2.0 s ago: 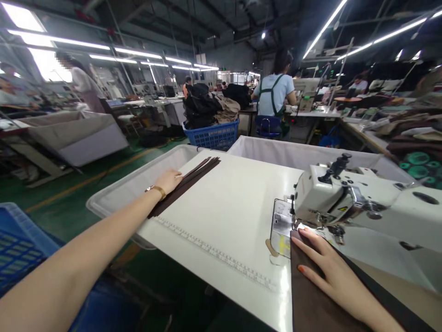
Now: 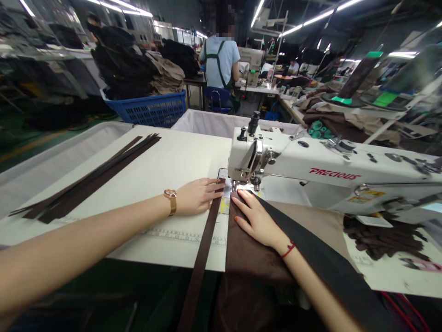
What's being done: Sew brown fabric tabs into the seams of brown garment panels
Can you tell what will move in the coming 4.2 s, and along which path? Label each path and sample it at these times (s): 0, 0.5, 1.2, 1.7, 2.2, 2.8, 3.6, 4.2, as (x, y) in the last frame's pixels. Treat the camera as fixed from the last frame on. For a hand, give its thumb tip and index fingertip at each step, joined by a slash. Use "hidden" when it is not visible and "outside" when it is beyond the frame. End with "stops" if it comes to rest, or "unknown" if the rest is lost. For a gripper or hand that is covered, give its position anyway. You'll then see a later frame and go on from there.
brown fabric strip: (203, 251) (212, 273) (228, 238) (230, 233) (231, 232) (229, 232) (229, 246) (226, 303)
brown garment panel with black and tan sections: (273, 267) (273, 267) (265, 222) (264, 216) (262, 216) (260, 213) (258, 222) (288, 326)
left hand: (207, 202)/(225, 194) (208, 237)/(222, 221) (220, 216)/(233, 211) (220, 214)/(233, 209) (221, 212)/(234, 208) (223, 211)/(234, 205) (226, 212)/(234, 204) (216, 276)/(232, 268)
right hand: (237, 217)/(233, 199) (237, 218)/(232, 200) (238, 220)/(234, 200) (239, 222)/(234, 198) (238, 222)/(234, 197) (240, 217)/(235, 194) (238, 217)/(234, 195) (249, 257)/(244, 225)

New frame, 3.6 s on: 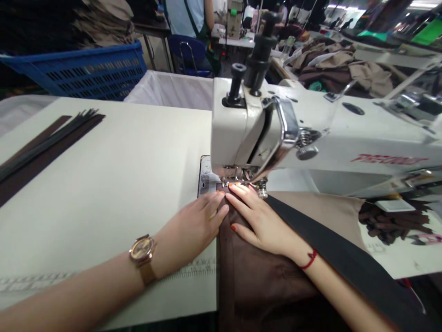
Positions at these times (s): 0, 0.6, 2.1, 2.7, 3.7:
brown fabric strip: (227, 272) outside outside outside (230, 281)
brown garment panel with black and tan sections: (280, 277) outside hidden outside (291, 294)
left hand: (216, 219)/(227, 206) (211, 327)/(233, 307) outside/(239, 331) outside (222, 264)/(229, 251)
right hand: (234, 224)/(226, 194) (254, 281)/(244, 239) (255, 281)/(245, 240) (256, 272)/(248, 231) (246, 213)/(241, 186)

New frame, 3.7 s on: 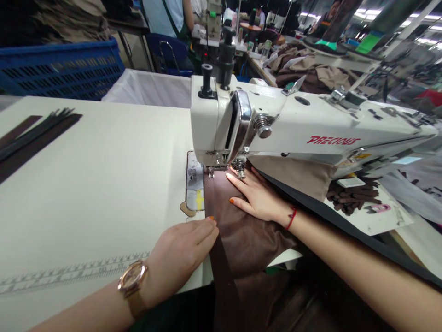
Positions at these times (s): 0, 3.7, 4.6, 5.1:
brown fabric strip: (218, 254) (207, 215) (206, 223) (204, 220)
brown garment panel with black and tan sections: (262, 244) (198, 249) (188, 251) (188, 259)
left hand: (210, 239)/(218, 232) (177, 224)/(170, 217) (176, 238)/(183, 239) (191, 236)/(192, 238)
right hand: (232, 200)/(226, 176) (216, 232)/(203, 218) (221, 245)/(212, 231) (214, 241)/(209, 237)

